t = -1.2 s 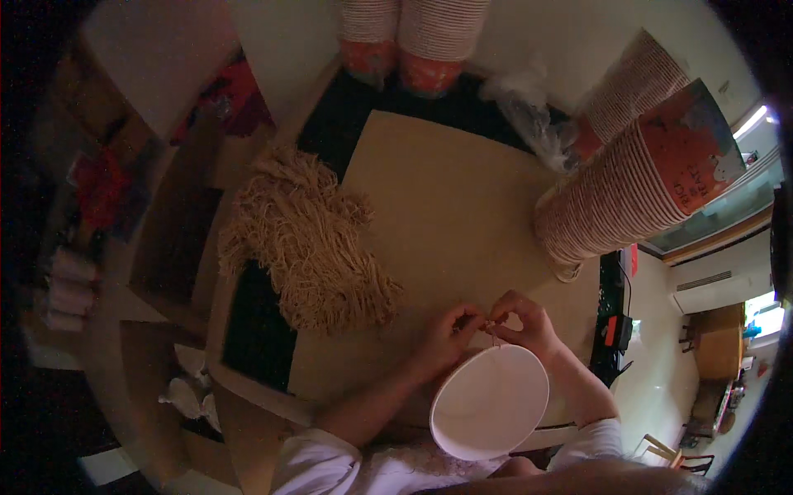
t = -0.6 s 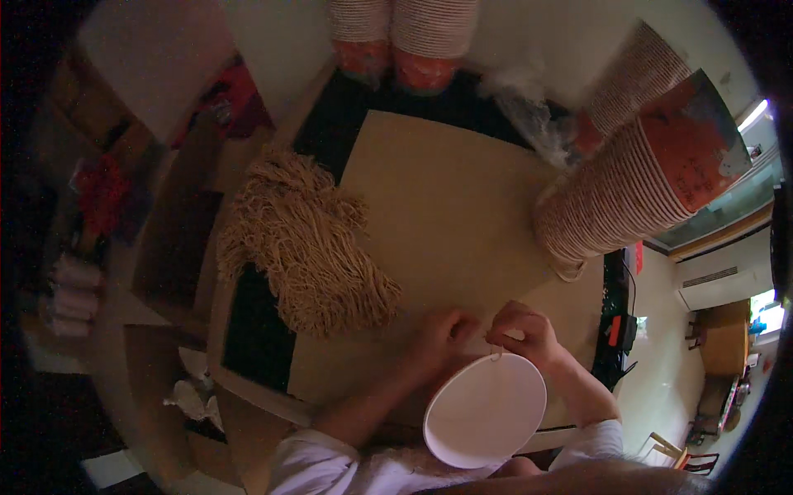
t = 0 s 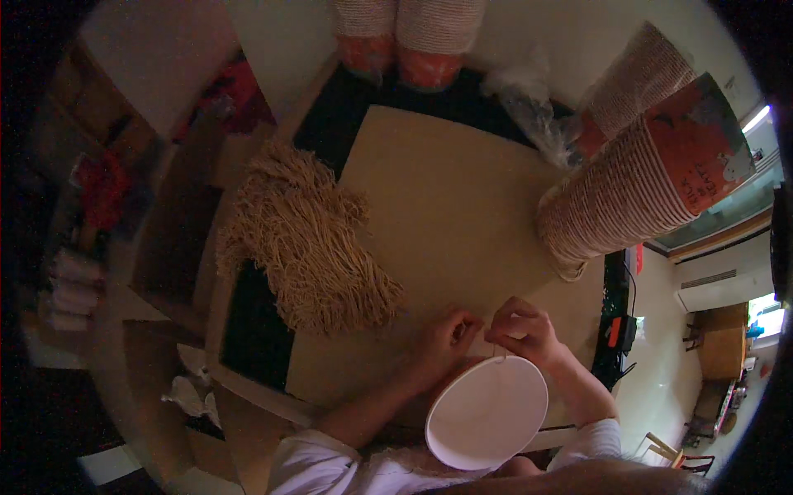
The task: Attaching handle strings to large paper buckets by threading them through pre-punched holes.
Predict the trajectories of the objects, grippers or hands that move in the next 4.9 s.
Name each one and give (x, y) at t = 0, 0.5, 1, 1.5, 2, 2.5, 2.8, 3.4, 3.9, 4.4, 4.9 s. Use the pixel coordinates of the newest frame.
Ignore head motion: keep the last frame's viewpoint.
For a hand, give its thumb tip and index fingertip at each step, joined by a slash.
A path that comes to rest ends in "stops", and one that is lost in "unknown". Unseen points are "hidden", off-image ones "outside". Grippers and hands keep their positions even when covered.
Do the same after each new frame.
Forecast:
tan twine handle string: (491, 344) (487, 350) (489, 361) (491, 366) (495, 364) (471, 339) (481, 356) (515, 462) (509, 448) (516, 442) (513, 453)
left hand: (477, 329)/(473, 325) (466, 321)/(464, 319) (464, 328)/(472, 314) (483, 363)/(480, 360) (480, 358)/(476, 355) (408, 335)/(407, 332) (401, 360)/(398, 357) (470, 474)/(476, 476) (475, 480)/(481, 482) (473, 478)/(479, 478) (483, 467)/(492, 456)
right hand: (490, 339)/(493, 337) (494, 363)/(494, 358) (496, 364)/(502, 359) (502, 374)/(500, 365) (509, 371)/(509, 361) (536, 378)/(540, 375) (543, 404)/(544, 400) (584, 492)/(583, 492) (500, 463)/(497, 458) (548, 451)/(541, 454) (526, 482)/(551, 436)

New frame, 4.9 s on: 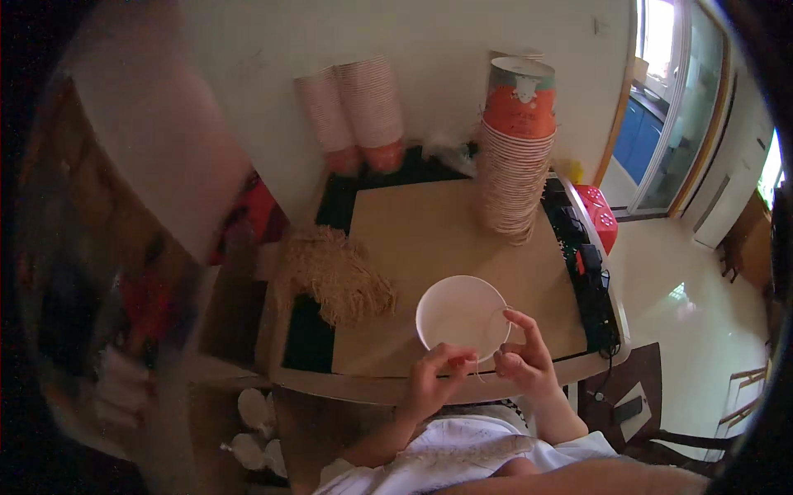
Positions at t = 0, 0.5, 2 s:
tan twine handle string: (483, 340) (484, 334) (471, 369)
left hand: (472, 369)/(472, 354) (468, 359)/(467, 356) (425, 304)/(419, 298)
right hand: (505, 358)/(507, 315) (482, 358)/(476, 329) (491, 321)/(494, 315)

